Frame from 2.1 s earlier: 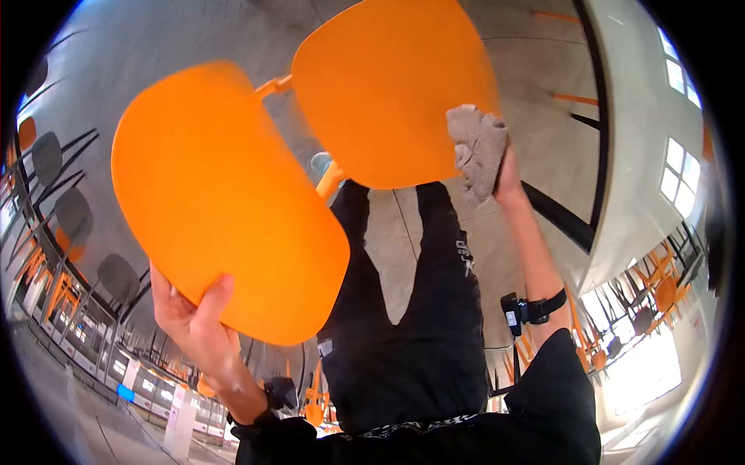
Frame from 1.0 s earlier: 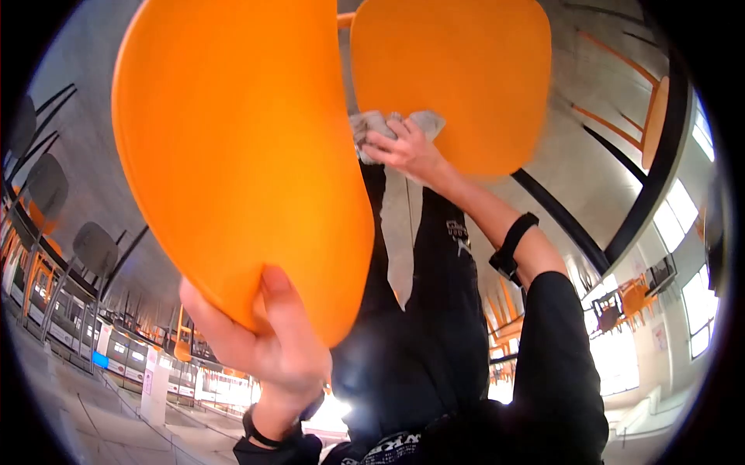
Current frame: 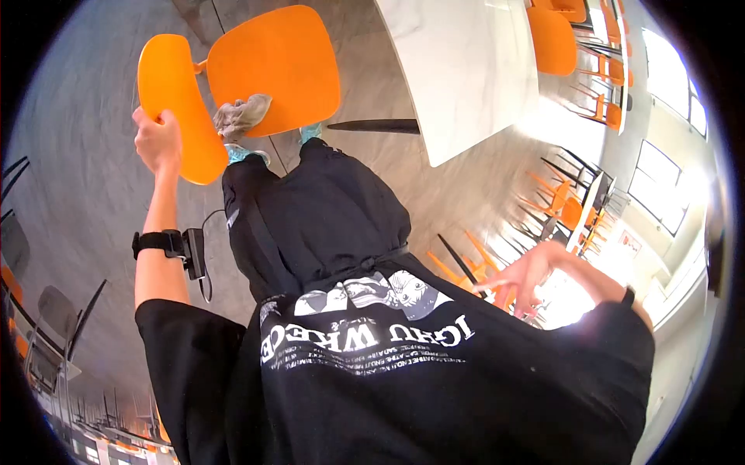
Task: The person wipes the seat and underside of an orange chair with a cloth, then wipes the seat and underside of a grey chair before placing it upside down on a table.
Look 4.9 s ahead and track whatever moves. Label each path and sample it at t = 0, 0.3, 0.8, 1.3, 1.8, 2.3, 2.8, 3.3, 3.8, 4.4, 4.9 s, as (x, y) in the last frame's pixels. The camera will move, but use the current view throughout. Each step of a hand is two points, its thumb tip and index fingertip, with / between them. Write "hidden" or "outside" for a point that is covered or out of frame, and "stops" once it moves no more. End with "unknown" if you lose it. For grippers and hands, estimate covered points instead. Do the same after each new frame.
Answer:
orange plastic chair: (239, 84) (254, 88) (263, 91) (321, 89) (397, 121) stops
left hand: (160, 112)/(149, 111) (163, 110)/(150, 111) (160, 111)/(145, 115) (167, 108)/(148, 106) (206, 303)/(203, 306) (206, 299)/(203, 300) (215, 292)/(212, 292) (209, 296)/(206, 294) (368, 155)/(371, 141) (420, 268)/(417, 269) (422, 266)/(421, 267)
right hand: (518, 319)/(479, 292) (486, 319)/(462, 291) (454, 316)/(443, 304) (522, 290)/(512, 288) (637, 301)/(643, 287) (634, 366)/(639, 356) (422, 292)/(399, 291) (405, 268)/(396, 253) (401, 273)/(399, 245) (385, 279)/(385, 271) (374, 288)/(382, 279)

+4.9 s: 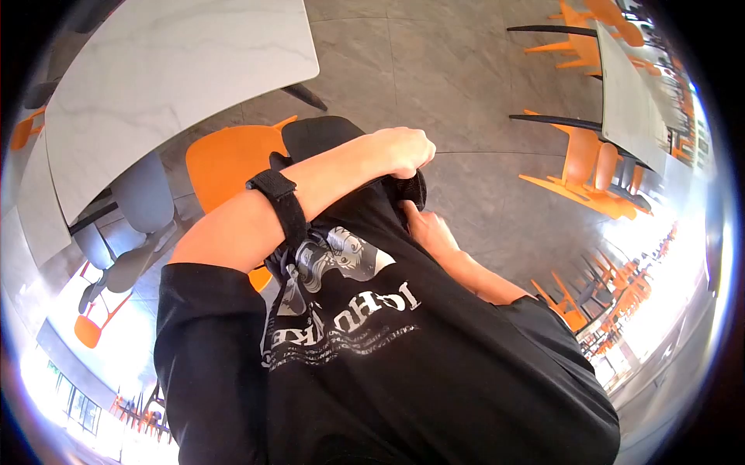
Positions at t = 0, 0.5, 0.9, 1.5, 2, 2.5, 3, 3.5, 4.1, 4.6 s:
orange plastic chair: (229, 186) (229, 186) (229, 186) (229, 186) (229, 186) (229, 186) (229, 186) (229, 230) (253, 216) (261, 211)
grey cleaning cloth: (271, 204) (271, 204) (271, 204) (271, 204) (271, 204) (271, 204) (271, 204) (267, 205) (197, 182) (227, 204)
left hand: (407, 170)/(415, 166) (407, 162)/(415, 160) (399, 157)/(407, 155) (398, 165)/(407, 162) (413, 181)/(419, 181) (235, 110)/(248, 103) (234, 292)/(224, 294) (220, 282)/(203, 285) (230, 300)/(220, 307) (238, 292)/(229, 299)
right hand: (399, 229)/(406, 208) (418, 206)/(408, 191) (406, 207)/(400, 195) (402, 209)/(396, 195) (392, 193)/(386, 179) (413, 174)/(396, 160) (365, 138)/(355, 140) (269, 217)/(259, 227) (199, 197)/(192, 198) (224, 204)/(220, 210)

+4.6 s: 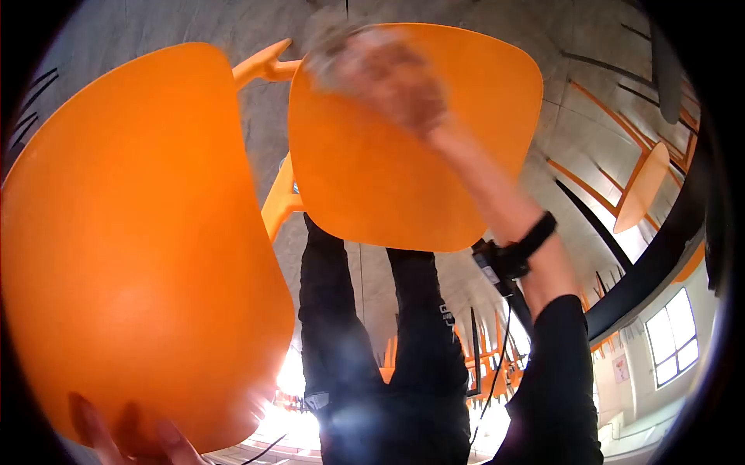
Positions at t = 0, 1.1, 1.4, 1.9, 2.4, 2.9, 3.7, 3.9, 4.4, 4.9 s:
grey cleaning cloth: (340, 56) (501, 70) (335, 211) (451, 128) (533, 103) (448, 215) (347, 217) (495, 180) (313, 217) (492, 79)
left hand: (148, 421)/(87, 389) (119, 420)/(66, 361) (122, 420)/(78, 376) (123, 442)/(83, 426) (117, 437)/(79, 423) (111, 436)/(73, 421) unknown
right hand: (363, 78)/(351, 62) (482, 87)/(502, 75) (341, 224)/(333, 220) (448, 166)/(459, 150) (534, 118)/(541, 103) (465, 234)/(458, 225) (359, 229)/(354, 223) (485, 202)/(489, 191) (318, 234)/(310, 228) (490, 81)/(496, 58)

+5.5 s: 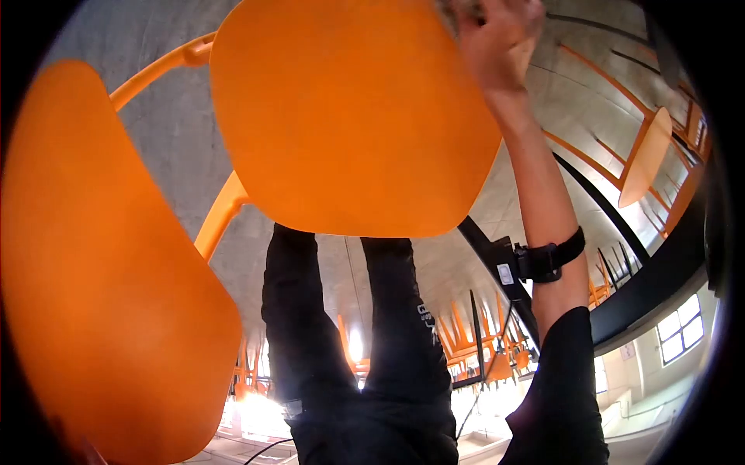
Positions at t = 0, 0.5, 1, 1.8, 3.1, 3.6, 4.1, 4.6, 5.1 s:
orange plastic chair: (274, 169) (244, 162) (224, 180) (147, 217) (264, 219) (212, 177) (107, 359) (116, 357) (121, 363)
grey cleaning cloth: (463, 12) (335, 180) (324, 10) (240, 125) hidden hidden hidden (396, 409) outside
right hand: (460, 3)/outside (368, 196)/(355, 197) (341, 29)/(323, 8) (254, 145)/(238, 139) (399, 414)/(403, 406) (315, 385)/(317, 377) (346, 393)/(350, 384) (396, 405)/(404, 397) outside

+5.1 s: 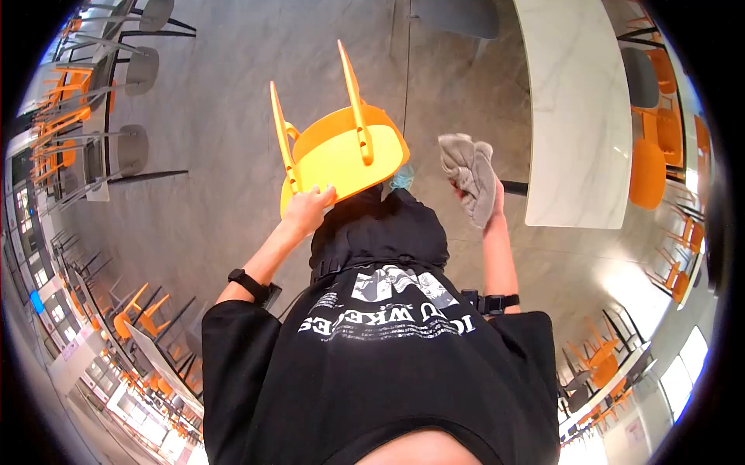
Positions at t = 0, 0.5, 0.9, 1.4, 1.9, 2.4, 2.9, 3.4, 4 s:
orange plastic chair: (340, 149) (331, 152) (334, 165) stops
grey cleaning cloth: (469, 174) (407, 142) (343, 121) (290, 125) (262, 151) (281, 151) (275, 143) (245, 165) (249, 151)
left hand: (319, 205)/(330, 189) (307, 210)/(319, 190) (293, 174)/(296, 157) (265, 125)/(272, 116) (228, 150)/(240, 133) (271, 167)/(261, 136) (270, 166)/(247, 136) (209, 158)/(216, 131) (226, 148)/(252, 130)
right hand: (487, 165)/(466, 161) (423, 121)/(389, 123) (352, 93)/(329, 107) (330, 89)/(307, 110) (275, 125)/(275, 128) (293, 140)/(291, 114) (302, 144)/(289, 116) (257, 139)/(265, 135) (247, 162)/(262, 151)

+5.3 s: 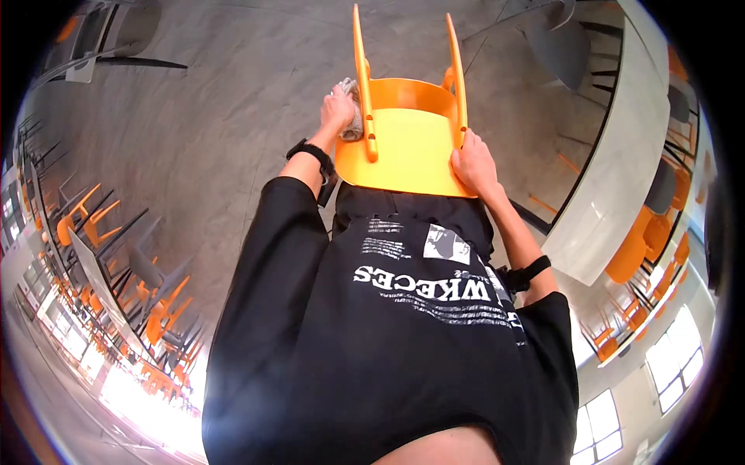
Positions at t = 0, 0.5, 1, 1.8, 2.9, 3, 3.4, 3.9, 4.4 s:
grey cleaning cloth: (350, 110) (353, 135) (350, 161) (417, 111) (450, 171) (447, 157) (439, 130) (471, 172) (479, 115)
left hand: (353, 95)/(341, 94) (354, 120)/(346, 106) (360, 147)/(360, 129) (400, 115)/(412, 113) (425, 166)/(444, 173) (428, 152)/(444, 153) (422, 135)/(438, 126) (451, 172)/(475, 170) (482, 138)/(483, 133)
right hand: (458, 150)/(468, 132) (457, 148)/(465, 133) (455, 141)/(467, 124) (471, 148)/(477, 140) (469, 165)/(467, 168) (469, 165)/(466, 169) (471, 161)/(467, 166) (480, 152)/(466, 157) (518, 178)/(498, 176)

